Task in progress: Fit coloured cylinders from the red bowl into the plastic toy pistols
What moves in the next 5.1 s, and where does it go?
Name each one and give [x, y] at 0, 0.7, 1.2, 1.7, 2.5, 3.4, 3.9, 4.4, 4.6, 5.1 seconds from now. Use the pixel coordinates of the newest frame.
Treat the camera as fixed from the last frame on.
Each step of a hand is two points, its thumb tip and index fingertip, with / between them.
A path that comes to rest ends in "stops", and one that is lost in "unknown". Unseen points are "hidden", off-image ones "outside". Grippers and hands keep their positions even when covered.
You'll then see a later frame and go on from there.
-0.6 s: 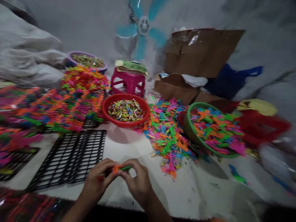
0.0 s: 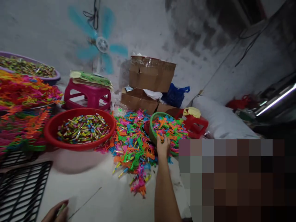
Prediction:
green and orange toy pistol: [162, 138] [86, 182] [80, 189] [81, 212] [87, 188] hidden hidden hidden hidden hidden
thin metal rod: hidden [73, 209] [61, 219] hidden hidden [93, 193] hidden hidden hidden hidden
few coloured cylinders: outside [61, 203] hidden hidden [68, 203] hidden hidden hidden hidden hidden
handful of coloured cylinders: hidden hidden hidden hidden hidden hidden [89, 128] [96, 126] [88, 170] [88, 192]
right hand: [155, 137]/[158, 135] [90, 183]/[94, 188] [74, 190]/[75, 200] [79, 213]/[81, 202] [84, 186]/[84, 185] [113, 128]/[114, 127] [90, 134]/[91, 127] [91, 128]/[93, 127] [91, 168]/[92, 164] [83, 192]/[83, 192]

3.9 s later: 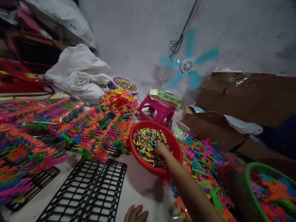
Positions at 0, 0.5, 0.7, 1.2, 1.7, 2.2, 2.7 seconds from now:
handful of coloured cylinders: [154, 144] [174, 154] [164, 213] outside outside outside outside
right hand: [155, 151]/[155, 143] [170, 155]/[169, 152] [169, 214]/[167, 205] outside outside outside/[151, 215] outside/[150, 217]

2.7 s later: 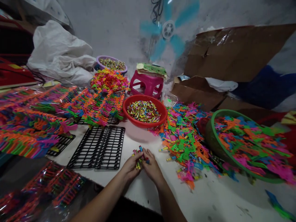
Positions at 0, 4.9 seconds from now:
left hand: [143, 153]/[144, 151] [141, 163]/[138, 161]
right hand: [144, 159]/[142, 148] [252, 118]/[261, 113]

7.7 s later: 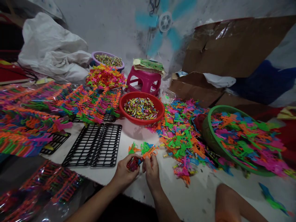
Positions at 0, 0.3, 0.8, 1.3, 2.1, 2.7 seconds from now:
handful of coloured cylinders: [134, 163] [126, 156] [126, 157] [128, 156] [124, 161] [107, 159]
green and orange toy pistol: [148, 151] [180, 139] hidden hidden hidden hidden
blue and green toy pistol: [148, 146] [148, 146] [148, 147] [143, 148] [131, 152] hidden
left hand: [139, 166]/[141, 158] [136, 158]/[133, 154] [134, 158]/[130, 156] [134, 159]/[132, 154] [130, 163]/[129, 163] [118, 158]/[115, 157]
right hand: [147, 155]/[145, 159] [169, 140]/[172, 139] [149, 150]/[148, 149] [145, 151]/[145, 157] [136, 157]/[137, 161] [143, 147]/[145, 143]

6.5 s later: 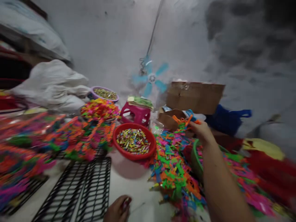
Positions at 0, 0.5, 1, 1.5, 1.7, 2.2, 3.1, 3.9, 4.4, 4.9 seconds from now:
thin metal rod: [137, 208] hidden hidden hidden hidden hidden hidden [132, 213] [131, 214] [129, 215]
handful of coloured cylinders: [125, 205] [96, 215] [106, 200] [100, 198] [99, 202] [109, 207] [115, 219] [107, 212] stops
blue and orange toy pistol: [191, 119] [130, 177] [124, 186] [119, 211] [117, 206] [128, 201] [133, 203] [168, 162] [157, 173] [157, 173]
blue and orange toy pistol: hidden [119, 197] [119, 197] [119, 197] [119, 197] [119, 197] [119, 197] [119, 197] [120, 207] [120, 201]
orange and green toy pistol: [180, 123] [121, 175] stops
green and orange toy pistol: hidden hidden [136, 175] [136, 175] [136, 175] [136, 175] [136, 175] [136, 175] [136, 175] [133, 181]
left hand: [129, 206]/[131, 199] [106, 207]/[106, 203] [115, 194]/[114, 191] [113, 202]/[110, 193] [112, 203]/[106, 200] [122, 206]/[118, 200] [126, 220]/[127, 210] [119, 207]/[116, 205] [115, 206]/[114, 206] [116, 206]/[115, 202]
right hand: [187, 122]/[187, 120] [128, 177]/[127, 169] [127, 185]/[124, 188] [118, 216]/outside [127, 189]/[123, 197] [127, 194]/[125, 199] [131, 201]/[128, 203] [170, 163]/[165, 164] [129, 197]/[130, 195] [129, 187]/[129, 180]

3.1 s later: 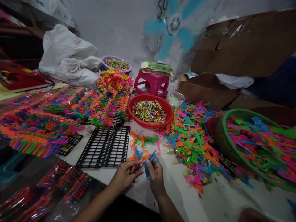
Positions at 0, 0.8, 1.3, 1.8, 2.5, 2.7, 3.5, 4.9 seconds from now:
handful of coloured cylinders: [134, 168] [127, 163] [126, 162] [127, 162] [128, 162] [129, 162] [123, 155] [134, 176]
blue and orange toy pistol: [148, 160] [187, 132] [173, 140] [173, 140] [173, 140] hidden hidden hidden
blue and orange toy pistol: [138, 154] [138, 154] [138, 161] [136, 158] stops
green and orange toy pistol: [152, 140] [152, 140] [152, 140] [148, 145] stops
pink and green toy pistol: [158, 144] [158, 144] [158, 144] [158, 144] [158, 144] [162, 141] [134, 159] [141, 168]
left hand: [143, 171]/[143, 164] [136, 161]/[135, 159] [134, 160]/[133, 159] [134, 160]/[134, 157] [137, 161]/[136, 158] [138, 160]/[137, 157] [133, 152]/[130, 151] [136, 174]/[146, 167]
right hand: [146, 159]/[144, 160] [189, 133]/[182, 133] [145, 155]/[146, 154] [145, 149]/[146, 143] [156, 148]/[154, 144] [161, 143]/[160, 145] [144, 161]/[143, 159] [158, 163]/[160, 156]

